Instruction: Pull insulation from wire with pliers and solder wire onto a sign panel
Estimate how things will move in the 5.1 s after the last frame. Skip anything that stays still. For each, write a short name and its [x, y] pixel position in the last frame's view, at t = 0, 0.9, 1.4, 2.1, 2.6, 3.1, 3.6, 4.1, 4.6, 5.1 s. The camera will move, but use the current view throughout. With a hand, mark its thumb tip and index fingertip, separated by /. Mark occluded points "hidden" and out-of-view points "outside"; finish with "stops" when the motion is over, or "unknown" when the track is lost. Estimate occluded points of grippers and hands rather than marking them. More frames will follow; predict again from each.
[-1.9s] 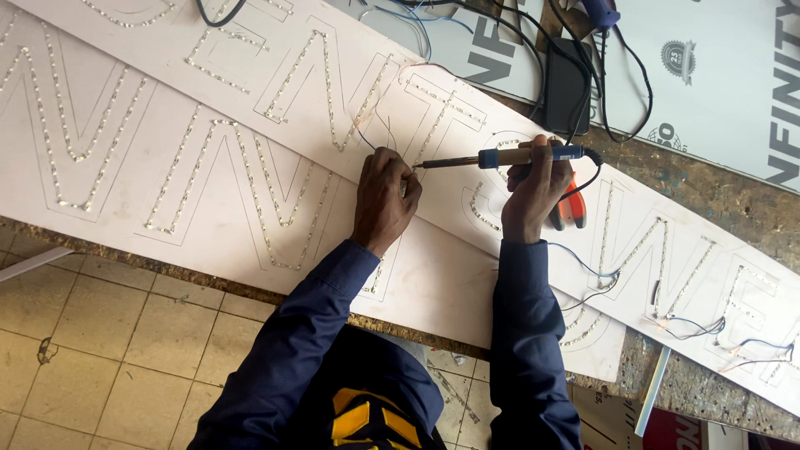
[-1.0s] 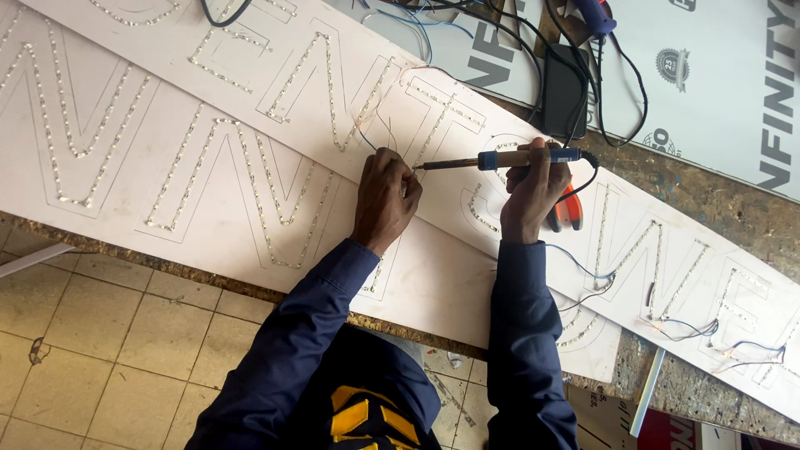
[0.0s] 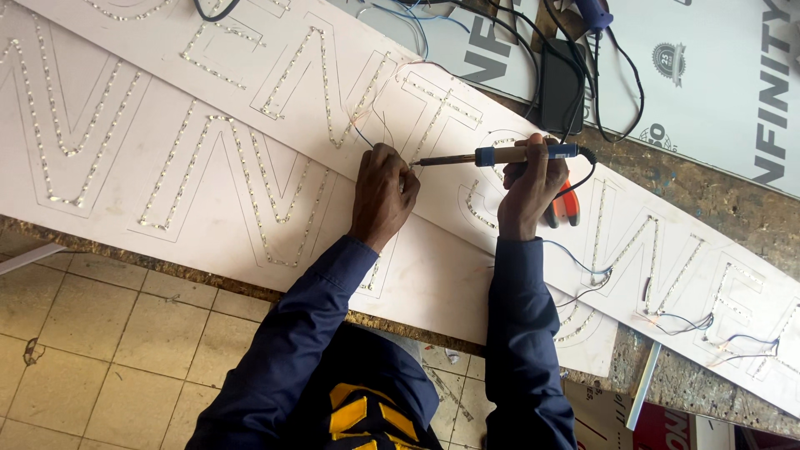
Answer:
blue-handled soldering iron: [495, 155] [497, 156] [503, 154] [525, 146] [525, 145] [526, 143] [544, 131] [555, 133] [551, 135] [547, 133]
thin black wire: [425, 63] [425, 63] [425, 63] [425, 63] [425, 63] [425, 63] [425, 63] [435, 69] [431, 49] [387, 84]
thin blue wire: [368, 141] [368, 141] [368, 142] [368, 142] [368, 144] [369, 142] [382, 170] stops
left hand: [405, 173]/[403, 183] [406, 172]/[405, 181] [406, 174]/[403, 184] [406, 175]/[404, 185] [405, 173]/[404, 184] [407, 174]/[405, 183] [420, 171]/[416, 162] [406, 76]/[402, 49] [400, 34]/[402, 48] [343, 101]/[339, 57]
right hand: [538, 138]/[518, 147] [541, 136]/[520, 146] [548, 137]/[524, 146] [576, 143]/[552, 144] [578, 141]/[554, 142] [580, 140]/[554, 140] [587, 141]/[567, 136] [599, 146]/[573, 138] stops

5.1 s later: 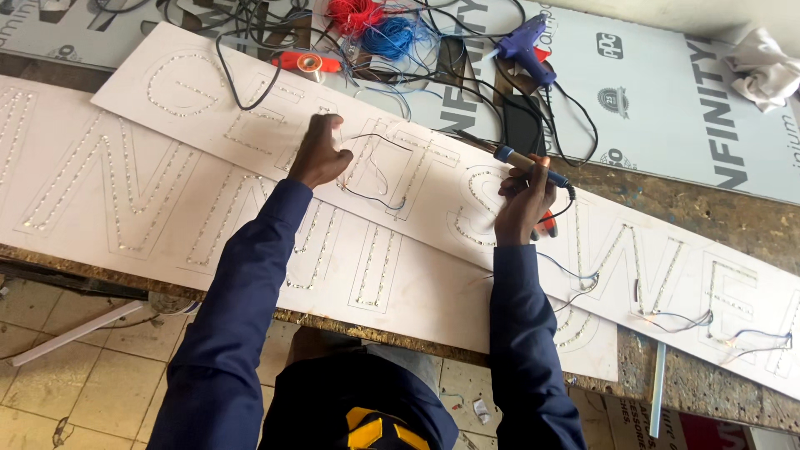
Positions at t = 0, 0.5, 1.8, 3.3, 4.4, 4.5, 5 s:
blue-handled soldering iron: [509, 156] [513, 158] [502, 159] [497, 161] [494, 180] [493, 186] [486, 188]
thin black wire: [378, 136] [396, 147] [363, 175] [361, 178] [365, 175] stops
left hand: [345, 152]/[340, 122] [395, 154]/[405, 144] [393, 190]/[390, 192] [403, 190]/[393, 194] [395, 180]/[387, 185] stops
right hand: [547, 159]/[530, 156] [550, 160]/[534, 158] [541, 158]/[521, 157] [536, 160]/[518, 158] [540, 157]/[511, 159] [537, 157]/[509, 164] [531, 156]/[504, 168]

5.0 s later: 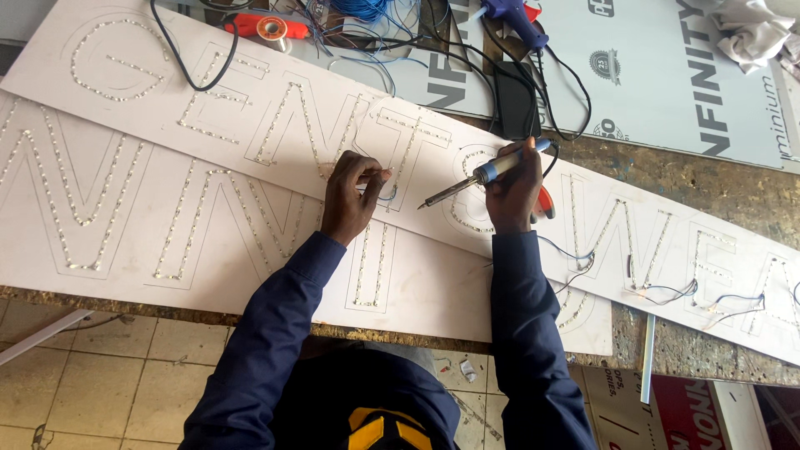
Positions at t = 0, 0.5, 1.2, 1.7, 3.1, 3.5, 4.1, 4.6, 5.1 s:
blue-handled soldering iron: [485, 174] [469, 181] [480, 174] [476, 172] stops
left hand: [388, 170]/[381, 173] [390, 171]/[376, 176] [388, 173]/[383, 177] [381, 179]/[378, 182] [373, 190]/[369, 194] [376, 191]/[374, 193] [379, 188]/[381, 192] stops
right hand: [533, 138]/[504, 151] [502, 139]/[476, 158] [524, 135]/[493, 152] [520, 136]/[490, 150] [519, 137]/[489, 150] [517, 138]/[489, 151] [523, 144]/[492, 152] [524, 150]/[495, 156] [522, 151]/[493, 158]

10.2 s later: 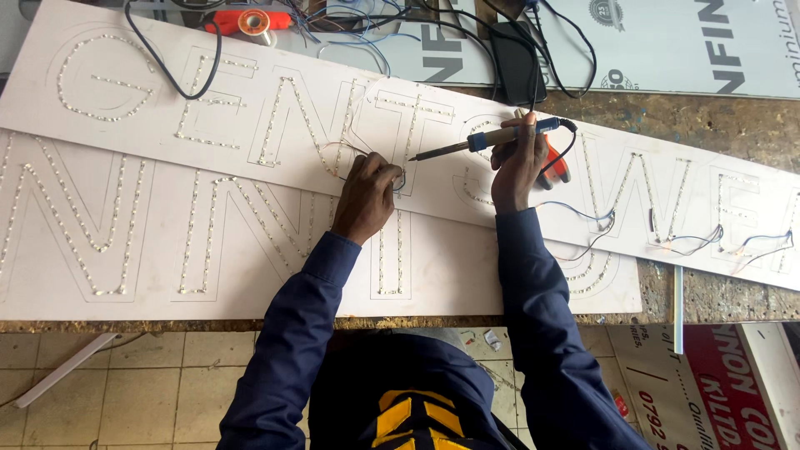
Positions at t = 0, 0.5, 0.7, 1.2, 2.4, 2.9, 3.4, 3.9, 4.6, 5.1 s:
blue-handled soldering iron: [484, 140] [485, 140] [488, 139] [491, 138] [491, 137] [492, 139] [489, 137] [493, 136] [492, 133] [495, 122]
thin black wire: [358, 149] [357, 151] [355, 154] [356, 153] [358, 144] [365, 167] stops
left hand: [388, 181]/[399, 179] [388, 180]/[400, 178] [390, 180]/[399, 176] [391, 178]/[396, 170] [389, 177]/[392, 176] [344, 167]/[348, 134] [270, 139]/[265, 125] [363, 166]/[365, 162] [302, 132]/[310, 124] [301, 135]/[292, 98]
right hand: [535, 118]/[503, 124] [536, 118]/[505, 125] [539, 118]/[508, 125] [540, 117]/[510, 123] [543, 117]/[512, 124] [543, 117]/[512, 124] [543, 117]/[513, 124] [548, 118]/[517, 123] [546, 118]/[511, 119] [549, 119]/[519, 112]

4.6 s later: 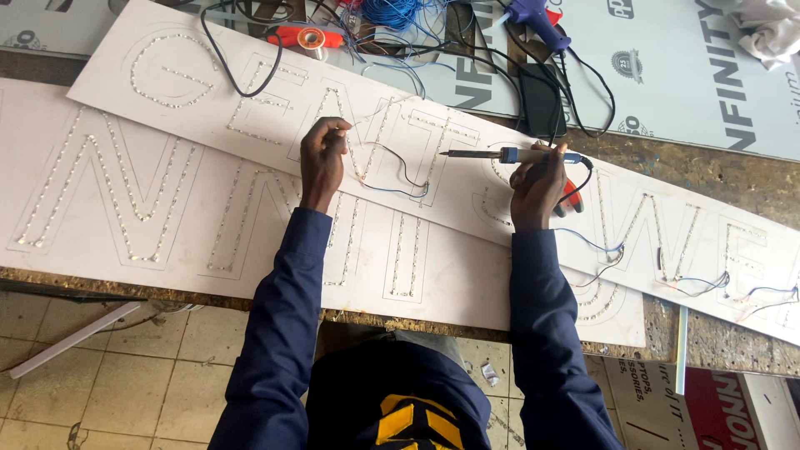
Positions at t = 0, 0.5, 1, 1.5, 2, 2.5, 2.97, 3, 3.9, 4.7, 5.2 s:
blue-handled soldering iron: [514, 155] [517, 146] [512, 130] [491, 129] [429, 146] [450, 154] [479, 174] [482, 176] [490, 141] [525, 142] [505, 168]
white GENTS WEAR sign panel: [468, 179] [468, 179] [468, 179] [470, 181] [469, 176] [479, 176] [502, 189] [504, 191] [502, 199] stops
left hand: [340, 134]/[348, 128] [342, 133]/[339, 101] [377, 154]/[397, 157] [375, 206]/[377, 168] [381, 190]/[382, 167] [367, 194]/[373, 150] [378, 215]/[386, 180] [381, 220]/[389, 183] [365, 154]/[381, 134] [389, 182]/[386, 189] [391, 192]/[390, 195]
right hand: [565, 146]/[532, 145] [567, 147]/[540, 140] [543, 145]/[537, 123] [498, 157]/[500, 135] [407, 210]/[410, 190] [435, 209]/[426, 192] [464, 240]/[462, 211] [465, 242]/[466, 213] [501, 160]/[502, 137] [567, 159]/[553, 133] [557, 160]/[525, 155]

